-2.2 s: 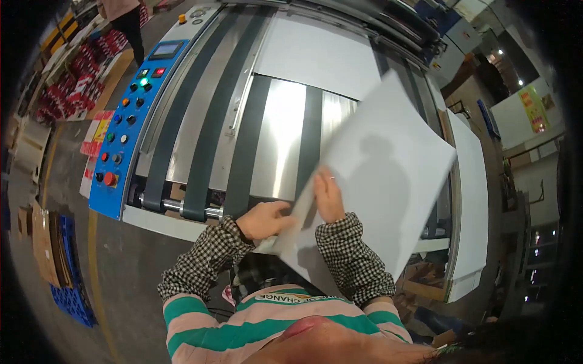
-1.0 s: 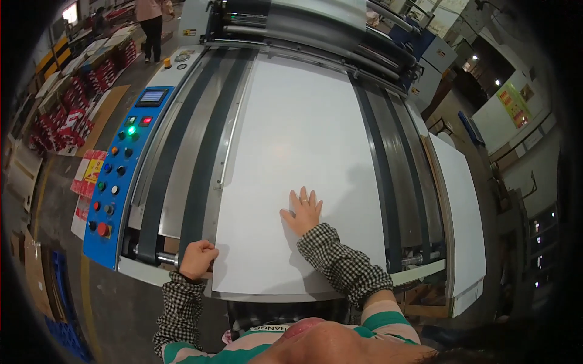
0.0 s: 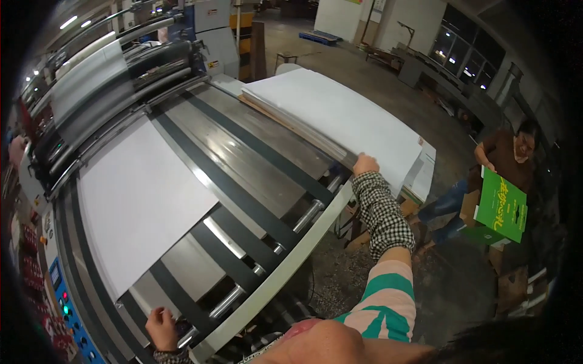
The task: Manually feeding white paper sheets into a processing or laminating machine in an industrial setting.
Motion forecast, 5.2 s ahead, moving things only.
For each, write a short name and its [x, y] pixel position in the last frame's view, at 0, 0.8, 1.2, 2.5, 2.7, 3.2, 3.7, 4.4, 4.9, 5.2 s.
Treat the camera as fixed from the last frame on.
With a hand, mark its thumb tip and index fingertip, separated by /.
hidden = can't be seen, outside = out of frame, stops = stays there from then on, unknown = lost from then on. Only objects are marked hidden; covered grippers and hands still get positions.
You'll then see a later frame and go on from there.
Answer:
large white paper sheet: [339, 116] [197, 297] [157, 308] [137, 206] [137, 206] [137, 206] [137, 206] [137, 206] [137, 206] hidden
large white paper sheet: hidden [339, 119] [339, 119] [339, 119] [336, 120] [288, 197] [196, 274] [148, 299] [136, 251] [131, 232]
left hand: [165, 309]/[166, 309] [198, 349]/[196, 341] outside [152, 351]/[151, 348] [153, 326]/[155, 328] [235, 311]/[226, 306] [198, 355]/[200, 349] outside [160, 356]/[163, 356] [171, 314]/[171, 313]
right hand: [358, 162]/[361, 162] [230, 256]/[232, 251] [241, 272]/[237, 254] [365, 169]/[372, 163] [361, 171]/[364, 172] [227, 252]/[229, 248] [239, 248]/[242, 233] [227, 271]/[223, 252] [189, 245]/[189, 224] [217, 210]/[217, 208]

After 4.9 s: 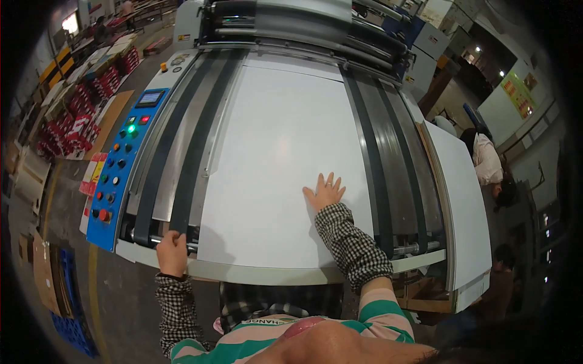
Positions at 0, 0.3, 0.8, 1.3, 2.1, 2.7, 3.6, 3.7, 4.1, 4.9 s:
large white paper sheet: [284, 155] [305, 140] [343, 128] [343, 128] [343, 128] hidden hidden hidden hidden hidden
large white paper sheet: [463, 200] [463, 200] [463, 205] [431, 238] [298, 223] [300, 164] [383, 145] stops
large white paper sheet: hidden hidden hidden hidden hidden hidden [467, 211] [467, 211] [469, 219] [436, 213]
left hand: [192, 240]/[191, 242] [249, 222]/[247, 221] [270, 221]/[267, 220] [313, 271]/[308, 256] [215, 292]/[219, 286] [181, 238]/[183, 241] [242, 207]/[238, 203] [254, 210]/[251, 207] [250, 226]/[245, 223] [115, 192]/[106, 188]
right hand: [309, 189]/[322, 175] [353, 186]/[352, 184] [445, 251]/[445, 253] [339, 224]/[344, 219] [330, 240]/[338, 227] [317, 200]/[324, 187] [452, 247]/[458, 250] [453, 240]/[453, 245] [446, 241]/[445, 245] [381, 224]/[383, 224]

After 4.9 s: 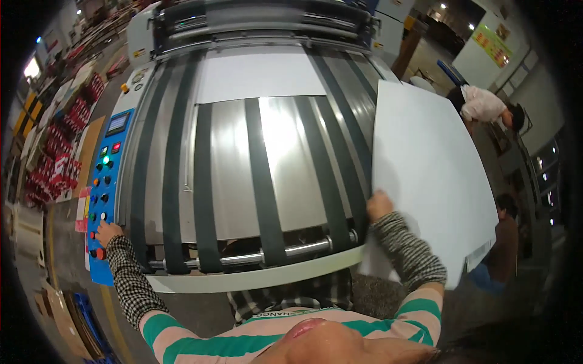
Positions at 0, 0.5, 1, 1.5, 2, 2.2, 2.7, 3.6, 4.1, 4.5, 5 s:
large white paper sheet: [426, 177] [266, 175] [241, 140] [233, 133] [303, 93] [303, 93] [303, 93] [303, 93] [303, 93] hidden hidden
large white paper sheet: hidden [450, 159] [450, 159] [450, 159] [450, 159] [452, 161] [349, 189] [281, 172] [254, 144] [257, 124] [294, 95]
left hand: [109, 224]/[99, 222] [108, 227]/[104, 227] [107, 229]/[103, 230] [102, 235]/[96, 236] [201, 151]/[192, 148] [232, 129]/[224, 123] [214, 135]/[206, 128] [111, 224]/[105, 226] [109, 233]/[105, 235] [114, 221]/[107, 220] [142, 195]/[138, 188]
right hand: [373, 197]/[375, 196] [282, 169]/[292, 155] [272, 158]/[273, 141] [273, 117]/[273, 105] [451, 201]/[459, 201] [442, 199]/[443, 200] [280, 180]/[282, 179] [291, 186]/[304, 169] [285, 158]/[297, 141] [297, 137]/[298, 132] [453, 202]/[469, 201]

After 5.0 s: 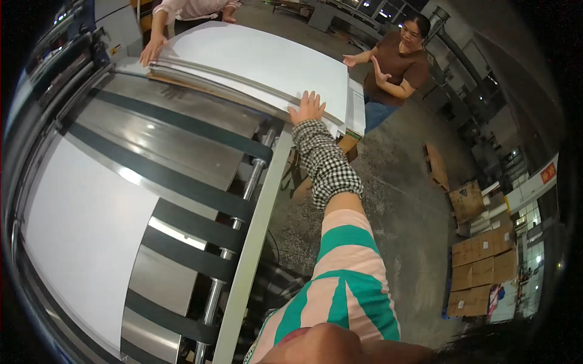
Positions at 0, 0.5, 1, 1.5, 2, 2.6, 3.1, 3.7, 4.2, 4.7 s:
large white paper sheet: [260, 62] [264, 60] [201, 235] [137, 299] [105, 294] [82, 236] stops
large white paper sheet: hidden hidden [260, 60] [260, 60] [260, 60] [260, 60] [268, 63] [204, 209] [163, 289] [143, 328]
left hand: outside outside [179, 333]/[174, 326] [198, 362]/[196, 356] outside outside [136, 343]/[134, 341] [199, 331]/[192, 325] outside/[219, 359] outside
right hand: [289, 108]/[304, 92] [286, 112]/[286, 108] [196, 329]/[192, 330] [180, 250]/[169, 232] [149, 249]/[140, 230] [214, 122]/[218, 116] [272, 107]/[275, 106] [174, 288]/[175, 285] [197, 244]/[188, 227] unknown

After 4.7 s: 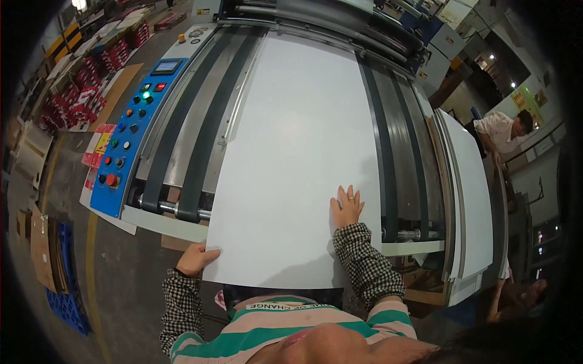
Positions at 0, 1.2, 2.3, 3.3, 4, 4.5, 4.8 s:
large white paper sheet: [296, 159] [312, 62] [312, 62] [312, 62] hidden hidden hidden
large white paper sheet: hidden [483, 206] [397, 193] hidden [289, 86] [330, 61] [330, 61]
left hand: [219, 252]/[222, 250] [222, 172]/[216, 177] [303, 230]/[297, 218] [150, 183]/[147, 186] [109, 166]/[103, 169] [107, 178]/[99, 172] [186, 143]/[181, 141]

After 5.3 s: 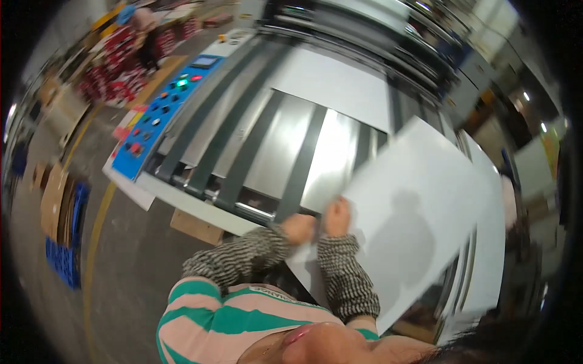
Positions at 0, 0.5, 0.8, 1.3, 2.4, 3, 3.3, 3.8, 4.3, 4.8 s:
large white paper sheet: [405, 218] [309, 177] [302, 153] [330, 118] [326, 74] [326, 74] hidden hidden hidden hidden
large white paper sheet: hidden [489, 225] [489, 225] [489, 225] [338, 188] [299, 173] [298, 150] [312, 127] [334, 98] [334, 98]
left hand: [308, 232]/[309, 226] [224, 228]/[229, 223] [216, 220]/[220, 218] [282, 198]/[275, 173] [256, 208]/[259, 202] [217, 239]/[222, 236] [221, 223]/[225, 222] [237, 160]/[235, 155] [258, 244]/[282, 231] [305, 211]/[309, 200]
right hand: [336, 205]/[337, 202] [339, 217]/[351, 207] [330, 205]/[342, 195] [443, 210]/[446, 212] [349, 200]/[353, 199] [329, 224]/[340, 213] [330, 207]/[340, 197] [354, 170]/[357, 162] [464, 277]/[474, 280] [455, 250]/[459, 255]

